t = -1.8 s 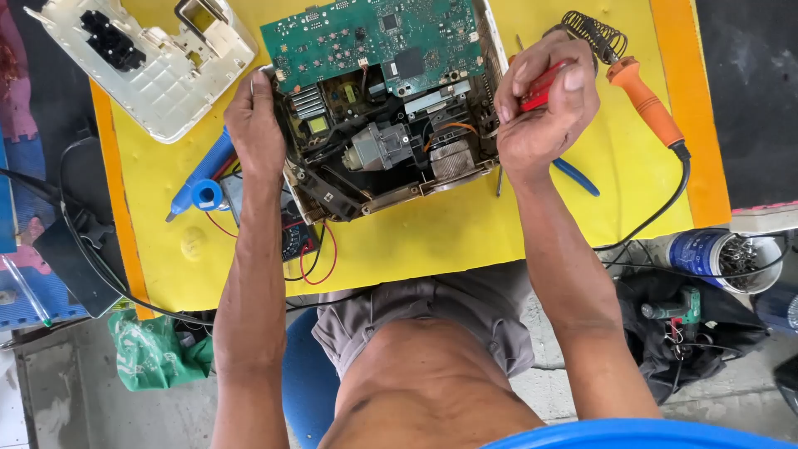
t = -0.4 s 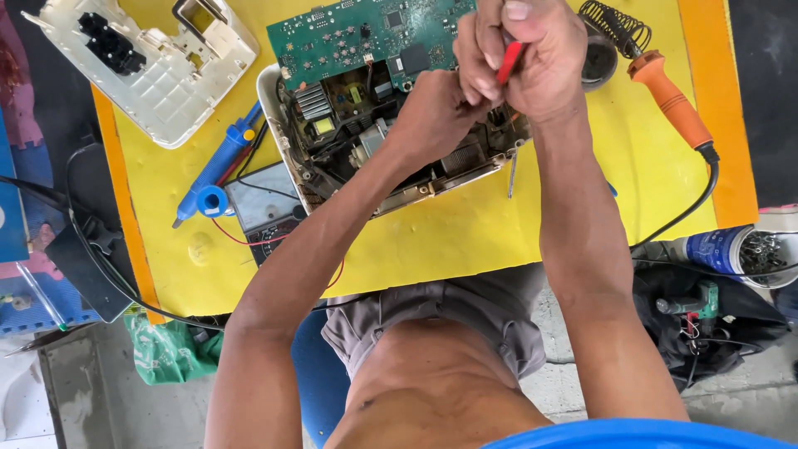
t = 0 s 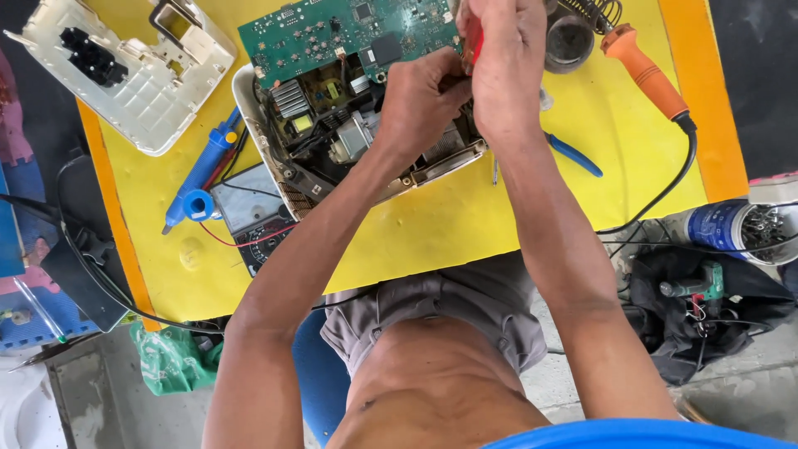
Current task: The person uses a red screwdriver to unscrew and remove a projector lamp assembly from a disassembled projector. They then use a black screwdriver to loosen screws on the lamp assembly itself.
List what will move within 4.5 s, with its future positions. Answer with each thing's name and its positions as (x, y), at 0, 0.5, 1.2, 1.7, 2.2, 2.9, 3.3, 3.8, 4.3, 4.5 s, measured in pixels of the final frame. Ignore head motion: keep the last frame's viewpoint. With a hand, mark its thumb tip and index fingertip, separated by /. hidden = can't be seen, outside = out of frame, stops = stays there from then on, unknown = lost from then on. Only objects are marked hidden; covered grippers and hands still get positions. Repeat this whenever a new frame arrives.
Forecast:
red-handled screwdriver: (474, 47) (476, 52) (476, 49) (463, 56) (477, 45) (494, 60) (490, 60) (501, 47) (502, 34) (474, 30)
left hand: (465, 78)/(461, 87) (477, 93)/(473, 97) (471, 92)/(464, 97) (470, 86)/(459, 87) (466, 85)/(462, 79) (474, 104)/(472, 85) (468, 101)/(471, 89) (478, 101)/(476, 91) (475, 79)/(472, 79) (454, 80)/(462, 70)
right hand: outside/(476, 34) outside/(453, 29) outside/(475, 42) outside/(472, 20) (432, 79)/(458, 27) (464, 90)/(477, 52) (462, 88)/(477, 53) (477, 75)/(493, 49) (479, 51)/(499, 28) (457, 57)/(477, 15)

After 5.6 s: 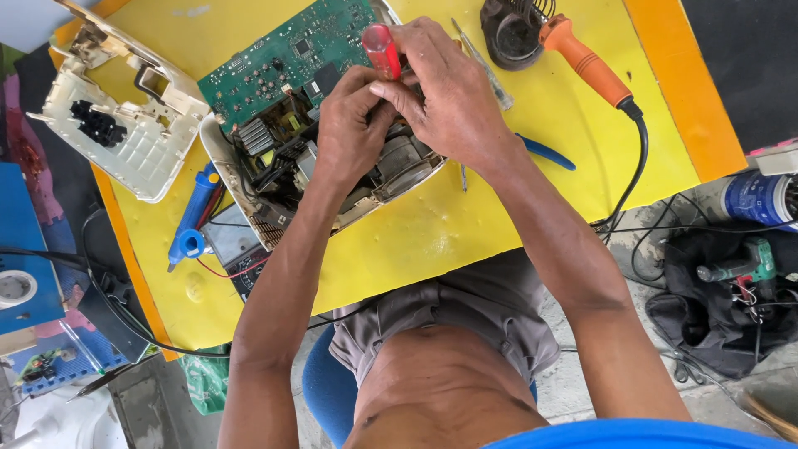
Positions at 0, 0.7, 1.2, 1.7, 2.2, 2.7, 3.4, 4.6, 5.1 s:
red-handled screwdriver: (383, 54) (371, 63) (363, 69) (340, 75) (358, 62) (354, 59) (349, 53) (361, 65) (370, 54)
left hand: (398, 96)/(404, 88) (386, 102)/(395, 98) (389, 94)/(386, 109) (387, 97)/(390, 102) (399, 89)/(402, 91) (402, 93)/(398, 98) (399, 84)/(389, 89) (406, 95)/(400, 95) (409, 85)/(408, 86)
right hand: (372, 82)/(382, 34) (337, 38)/(323, 37) (327, 48)/(343, 86) (331, 34)/(362, 74) (349, 21)/(350, 65) (333, 31)/(364, 76) (329, 16)/(351, 67) (350, 30)/(346, 72) (316, 15)/(365, 59)

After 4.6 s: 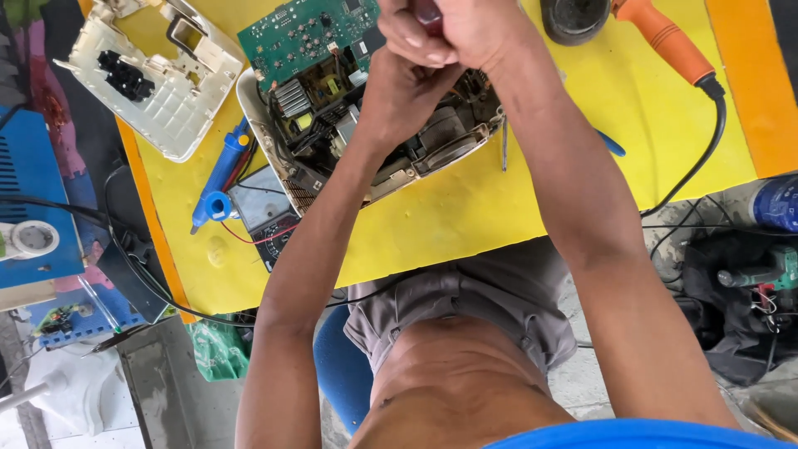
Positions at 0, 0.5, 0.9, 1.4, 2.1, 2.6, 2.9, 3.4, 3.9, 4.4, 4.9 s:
red-handled screwdriver: (428, 17) (446, 2) (454, 12) (439, 15) (444, 14) (447, 13) outside outside outside (459, 30) (460, 36)
left hand: (460, 60)/(453, 61) (464, 50)/(462, 51) (468, 50)/(460, 58) (460, 53)/(457, 52) (433, 65)/(427, 79) (442, 53)/(447, 56) (429, 44)/(432, 57) (447, 54)/(451, 69) (439, 47)/(438, 52) (446, 58)/(441, 61) (453, 75)/(463, 64)
right hand: outside/(408, 25) outside/(437, 9) outside/(431, 28) outside/(420, 9) outside/(458, 10) outside/(435, 23) outside/(432, 6) outside (405, 26)/outside (408, 64)/(437, 13) (419, 63)/(447, 11)

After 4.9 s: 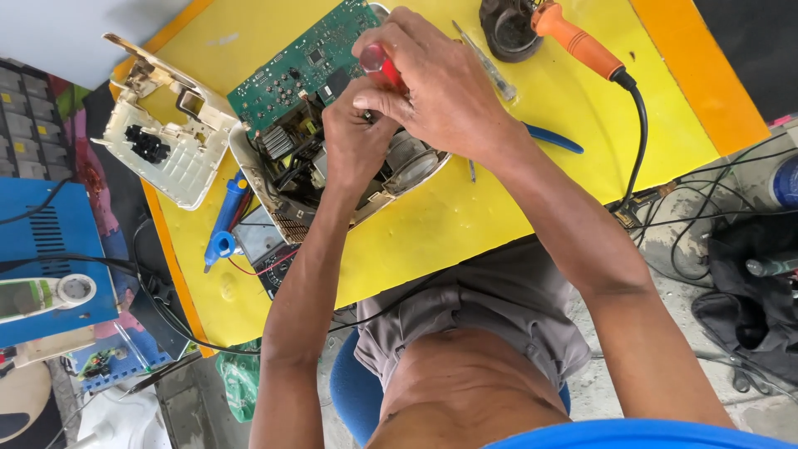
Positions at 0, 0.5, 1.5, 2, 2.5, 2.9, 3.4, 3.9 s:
red-handled screwdriver: (385, 69) (390, 66) (398, 66) (394, 68) (408, 61) (414, 66) (403, 81) (401, 66)
left hand: (396, 101)/(401, 91) (399, 101)/(402, 101) (399, 100)/(405, 100) (398, 96)/(404, 94) (406, 102)/(410, 109) (406, 104)/(414, 106) (413, 101)/(409, 106) (404, 99)/(405, 101)
right hand: (357, 96)/(368, 51) (355, 88)/(384, 54) (360, 88)/(385, 56) (356, 88)/(381, 58) (366, 82)/(399, 57) (369, 86)/(398, 61) (375, 114)/(386, 71) (389, 91)/(380, 20)

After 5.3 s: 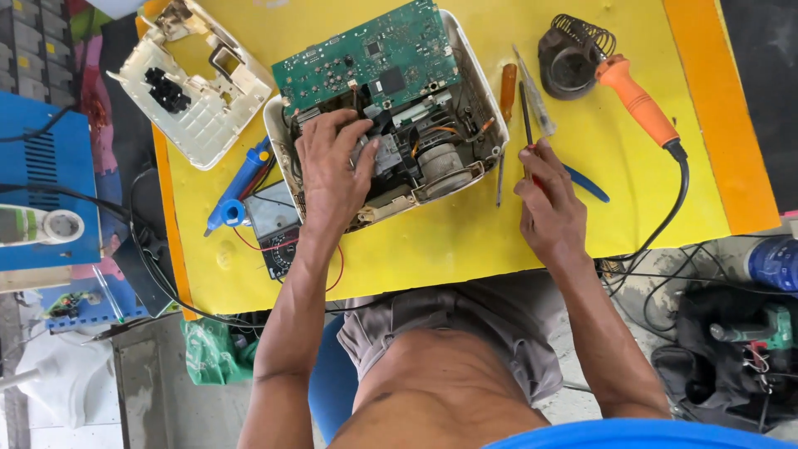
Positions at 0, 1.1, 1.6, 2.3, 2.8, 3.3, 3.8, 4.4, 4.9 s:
left hand: (375, 143)/(370, 129) (373, 182)/(355, 145) (370, 180)/(352, 144) (371, 184)/(352, 146) (395, 187)/(352, 141) (387, 175)/(358, 136) (386, 174)/(359, 135) (386, 175)/(365, 128) (384, 186)/(365, 137)
right hand: (523, 182)/(520, 191) (452, 175)/(457, 161) (449, 179)/(448, 162) (452, 186)/(448, 169) (451, 181)/(447, 166) (456, 177)/(449, 166) (457, 181)/(445, 171) (456, 183)/(442, 169) (469, 194)/(470, 174)

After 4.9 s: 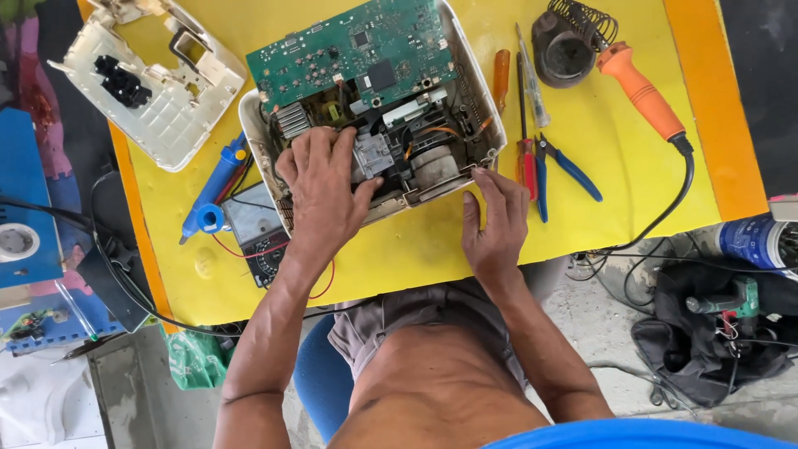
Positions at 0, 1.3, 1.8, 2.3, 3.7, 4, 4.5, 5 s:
red-handled screwdriver: (525, 143) (525, 143) (536, 141) (566, 118) (489, 84) stops
projector lamp and lens assembly: (401, 153) (401, 153) (401, 153) (401, 153) (354, 111) (375, 138) (399, 122) (397, 135)
left hand: (377, 186)/(355, 135) (394, 182)/(375, 132) (400, 181)/(380, 136) (407, 183)/(383, 138) (337, 119)/(337, 120) (341, 123)/(309, 154) (364, 96)/(365, 126) (352, 124)/(362, 160)
right hand: (468, 193)/(469, 173) (493, 194)/(486, 180) (541, 175)/(557, 168) (570, 148)/(599, 136) (482, 193)/(487, 180) (430, 176)/(467, 106) (440, 154)/(440, 142) (438, 170)/(453, 119)

